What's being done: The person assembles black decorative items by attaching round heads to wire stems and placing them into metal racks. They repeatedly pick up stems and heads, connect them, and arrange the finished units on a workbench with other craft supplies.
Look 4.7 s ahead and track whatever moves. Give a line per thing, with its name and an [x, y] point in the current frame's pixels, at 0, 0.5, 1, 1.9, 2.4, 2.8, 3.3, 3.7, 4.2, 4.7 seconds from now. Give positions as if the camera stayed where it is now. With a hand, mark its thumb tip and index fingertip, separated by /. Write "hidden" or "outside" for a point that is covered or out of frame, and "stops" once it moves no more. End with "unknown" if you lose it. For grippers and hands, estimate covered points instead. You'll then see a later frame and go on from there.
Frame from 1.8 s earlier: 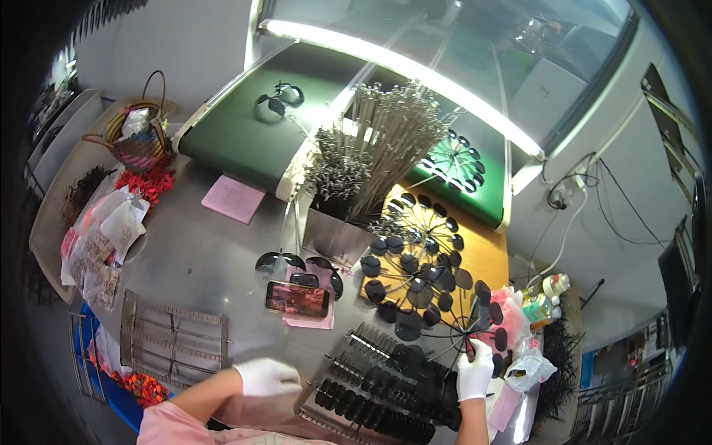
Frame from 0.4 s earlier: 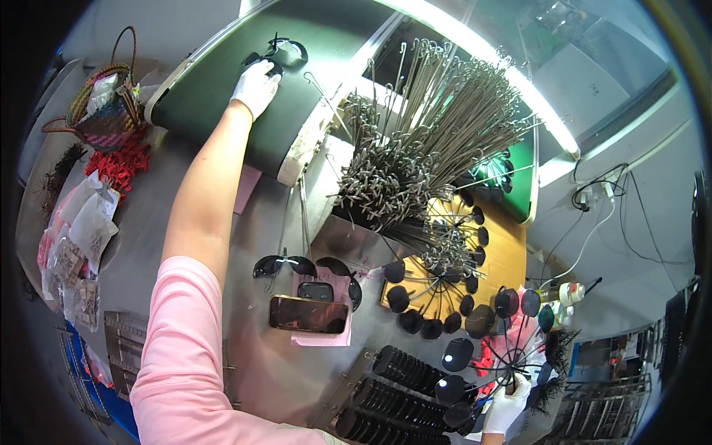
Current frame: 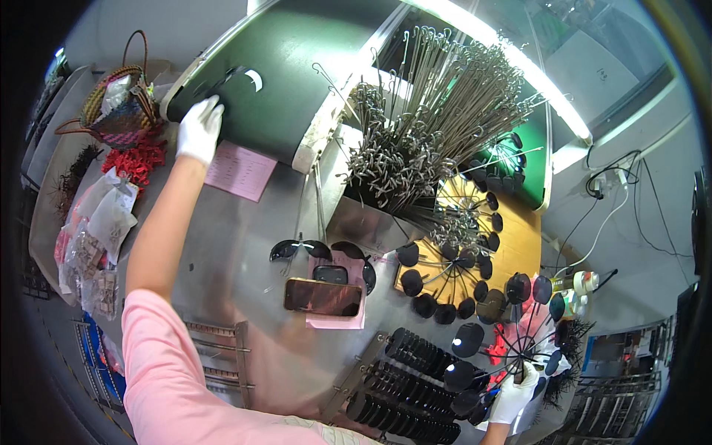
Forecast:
joined pairs of dark sunglass lenses: [231, 87] [157, 220] stops
spoked wheel of black lenses: [518, 350] [515, 353] [525, 272] [495, 178] [493, 177] [509, 174] [557, 315] [449, 434] [428, 434] [446, 431]
spoked wheel of black lenses: [498, 158] [498, 158] [498, 158] [498, 158] [498, 158] [516, 158] [582, 336] outside outside outside
left hand: [210, 111]/[212, 101] [151, 234]/[154, 228] [314, 380]/[317, 370] [307, 388]/[312, 381] [306, 388]/[312, 382] [310, 385]/[313, 380] [315, 378]/[319, 371] outside/[467, 430] outside/[466, 395] outside/[482, 397]
right hand: [512, 374]/[522, 364] [505, 378]/[516, 368] [523, 289]/[531, 279] [491, 184]/[504, 178] [485, 189]/[501, 178] [512, 176]/[529, 171] [553, 316]/[556, 314] [461, 444]/[484, 425] outside/[454, 435] [462, 441]/[457, 421]

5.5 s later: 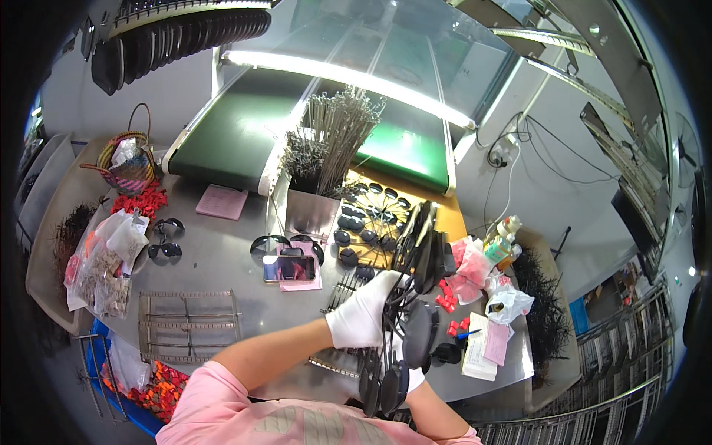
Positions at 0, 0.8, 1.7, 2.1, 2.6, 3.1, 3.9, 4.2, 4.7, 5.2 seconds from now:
spoked wheel of black lenses: [395, 306] [415, 289] [398, 229] [401, 232] [386, 217] [372, 213] [396, 228] [448, 271] [440, 297] [414, 278]
spoked wheel of black lenses: [418, 303] [430, 290] [411, 228] [412, 231] [397, 217] [385, 214] [414, 227] [458, 271] [450, 296] [423, 278]
stack of black lenses: hidden hidden [368, 320] [362, 305] [370, 296] [373, 284] [393, 281] [406, 333] [396, 360] [378, 350]
left hand: [402, 332]/[410, 287] [402, 332]/[415, 290] [385, 265]/[414, 230] [400, 258]/[418, 217] [405, 240]/[399, 188] [397, 241]/[390, 193] [422, 244]/[400, 230] [399, 256]/[454, 269] [430, 286]/[487, 310] [397, 267]/[454, 263]
right hand: [371, 336]/[370, 324] [366, 351]/[374, 338] [357, 314]/[372, 300] [349, 307]/[367, 280] [348, 308]/[366, 273] [356, 290]/[369, 269] [378, 288]/[367, 276] [408, 335]/[384, 335] [403, 368]/[373, 371] [382, 344]/[359, 323]

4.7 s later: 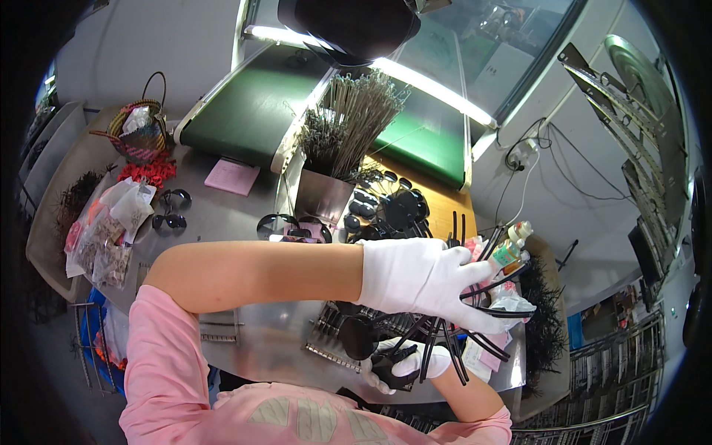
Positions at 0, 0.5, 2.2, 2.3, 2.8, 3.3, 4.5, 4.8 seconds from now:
spoked wheel of black lenses: [447, 306] [424, 284] [403, 303] [386, 302] [557, 203] hidden hidden hidden
spoked wheel of black lenses: [458, 308] [433, 286] [412, 306] [394, 306] [562, 212] hidden hidden hidden
stack of black lenses: [394, 363] [377, 348] [337, 340] [335, 329] [394, 335] [379, 357] [315, 355] [318, 355]
left hand: [440, 295]/[493, 328] [408, 270]/[467, 275] [395, 324]/[411, 248] [382, 319]/[390, 252] [489, 281]/[500, 233] [361, 377]/[376, 371] [279, 348]/[288, 368] [279, 346]/[290, 365]
right hand: [399, 372]/[369, 370] [381, 343]/[361, 318] [318, 333]/[319, 308] [325, 332]/[328, 305] [377, 344]/[405, 309] [370, 367]/[386, 333] [305, 363]/[317, 343] [309, 366]/[313, 346]

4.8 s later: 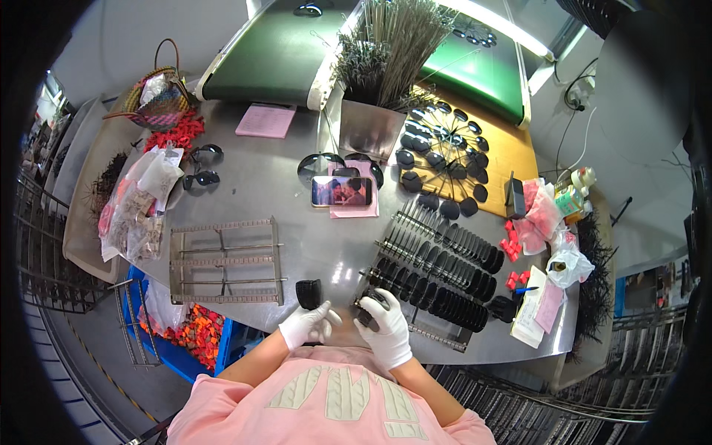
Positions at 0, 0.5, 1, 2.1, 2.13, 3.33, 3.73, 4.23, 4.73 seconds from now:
stack of black lenses: [369, 310] [414, 331] [410, 351] [438, 344] [440, 344] hidden hidden hidden hidden
thin hooked wire rod: hidden hidden hidden hidden hidden hidden [294, 219] [269, 198] [285, 204]
left hand: [327, 300]/[338, 321] [322, 306]/[330, 325] [404, 371]/[407, 360] [366, 56]/[359, 36] [361, 49]/[350, 32] [111, 61]/[142, 30] [227, 187]/[239, 178] [252, 170]/[259, 172] [278, 184]/[283, 187]
right hand: [359, 323]/[364, 301] [401, 351]/[416, 320] [390, 367]/[411, 330] [425, 360]/[433, 341] [428, 361]/[437, 343] [447, 365]/[477, 338] [453, 350]/[456, 346] [464, 358]/[464, 353] [464, 356]/[466, 351]

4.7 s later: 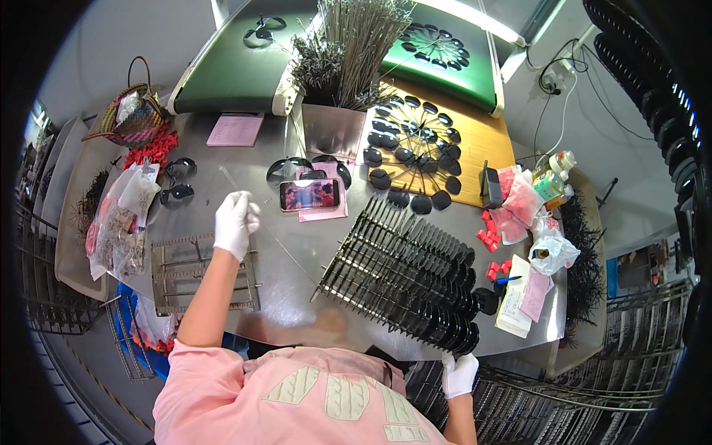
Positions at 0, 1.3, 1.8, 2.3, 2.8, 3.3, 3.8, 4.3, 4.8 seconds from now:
metal rack filled with black lenses: [400, 275] [388, 280] [392, 278] [409, 287] [377, 291] [382, 287] [379, 268] [376, 256] [367, 264]
small red clip: hidden hidden hidden hidden [487, 239] hidden hidden hidden [475, 195]
left hand: [245, 193]/[250, 195] [302, 300]/[298, 277] [317, 299]/[323, 256] [324, 341]/[349, 348] [291, 321]/[296, 344] [298, 307]/[300, 308] [340, 345]/[350, 331] [355, 332]/[355, 328] [304, 385]/[291, 370]
right hand: [446, 352]/[448, 347] [425, 368]/[430, 345] [376, 344]/[377, 327] [415, 308]/[412, 257] [481, 256]/[481, 255] [467, 271]/[474, 265] [414, 295]/[414, 294] [412, 286]/[421, 276] unknown

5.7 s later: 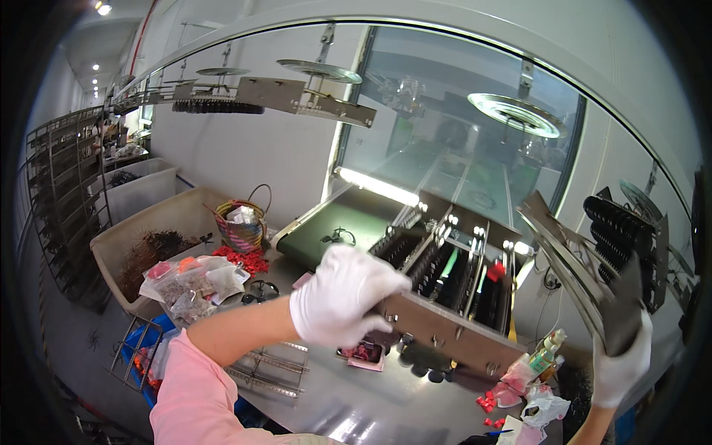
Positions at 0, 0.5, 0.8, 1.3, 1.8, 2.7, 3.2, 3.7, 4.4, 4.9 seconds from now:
metal rack filled with black lenses: [447, 284] [519, 170] [510, 169] [576, 208] [507, 184] hidden hidden hidden hidden hidden
small red clip: [496, 270] [537, 149] [533, 156] hidden hidden hidden hidden hidden hidden hidden
empty metal rack with end plates: [581, 273] [593, 389] [544, 407] [464, 401] [359, 382] [125, 316] [116, 355] hidden hidden hidden
left hand: [382, 324]/[405, 285] [490, 182]/[503, 148] [496, 202]/[506, 168] [511, 233]/[527, 203] [312, 396]/[337, 345] [139, 321]/[118, 307] [141, 357]/[124, 340] unknown

